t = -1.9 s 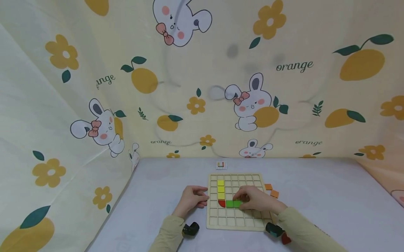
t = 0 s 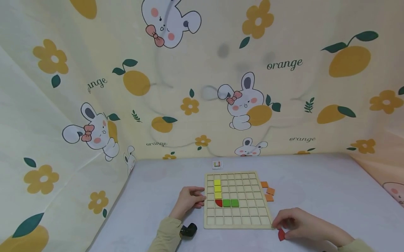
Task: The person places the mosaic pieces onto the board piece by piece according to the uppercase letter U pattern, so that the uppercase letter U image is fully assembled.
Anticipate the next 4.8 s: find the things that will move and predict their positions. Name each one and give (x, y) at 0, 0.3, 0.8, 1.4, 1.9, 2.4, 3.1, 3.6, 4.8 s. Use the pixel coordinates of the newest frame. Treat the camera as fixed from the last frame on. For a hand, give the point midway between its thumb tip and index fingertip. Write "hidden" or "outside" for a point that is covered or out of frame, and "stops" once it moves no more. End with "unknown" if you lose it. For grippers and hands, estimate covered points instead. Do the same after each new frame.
red quarter-circle tile: (282, 235) (285, 230) (286, 219) (265, 203) (249, 199) (243, 201) stops
right hand: (282, 231) (284, 228) (287, 218) (266, 198) (249, 196) (245, 198) stops

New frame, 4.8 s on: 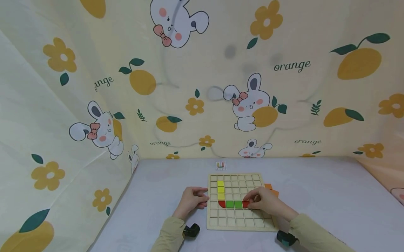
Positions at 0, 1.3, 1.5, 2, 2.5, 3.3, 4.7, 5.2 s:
orange square tile: (273, 200) (273, 200) (273, 200) (274, 199) (265, 193) (245, 197) stops
right hand: (249, 203) (276, 200) (277, 201) (279, 199) (268, 192) (250, 196) (250, 194) (264, 188)

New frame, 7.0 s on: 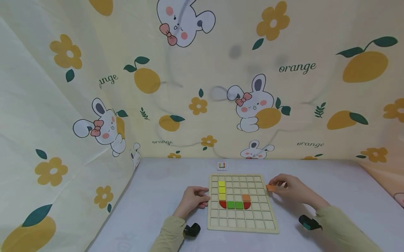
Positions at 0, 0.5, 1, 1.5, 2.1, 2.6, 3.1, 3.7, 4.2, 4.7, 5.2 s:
orange square tile: (271, 188) (252, 189) (246, 190) stops
orange square tile: (269, 188) (269, 188) (269, 188) (269, 188) (269, 188) (269, 188) (269, 188) (270, 188) (267, 183) (248, 183) (245, 183)
right hand: (274, 187) (255, 188) (249, 189) (248, 189) (250, 186) (265, 180) (272, 186) (273, 188) (269, 183) (251, 182) (248, 183)

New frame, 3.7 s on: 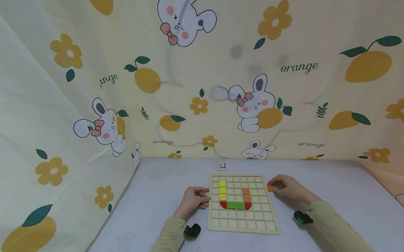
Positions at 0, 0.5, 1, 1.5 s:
orange square tile: (271, 188) (268, 183) (249, 184) (246, 184)
right hand: (274, 188) (270, 183) (251, 183) (248, 183)

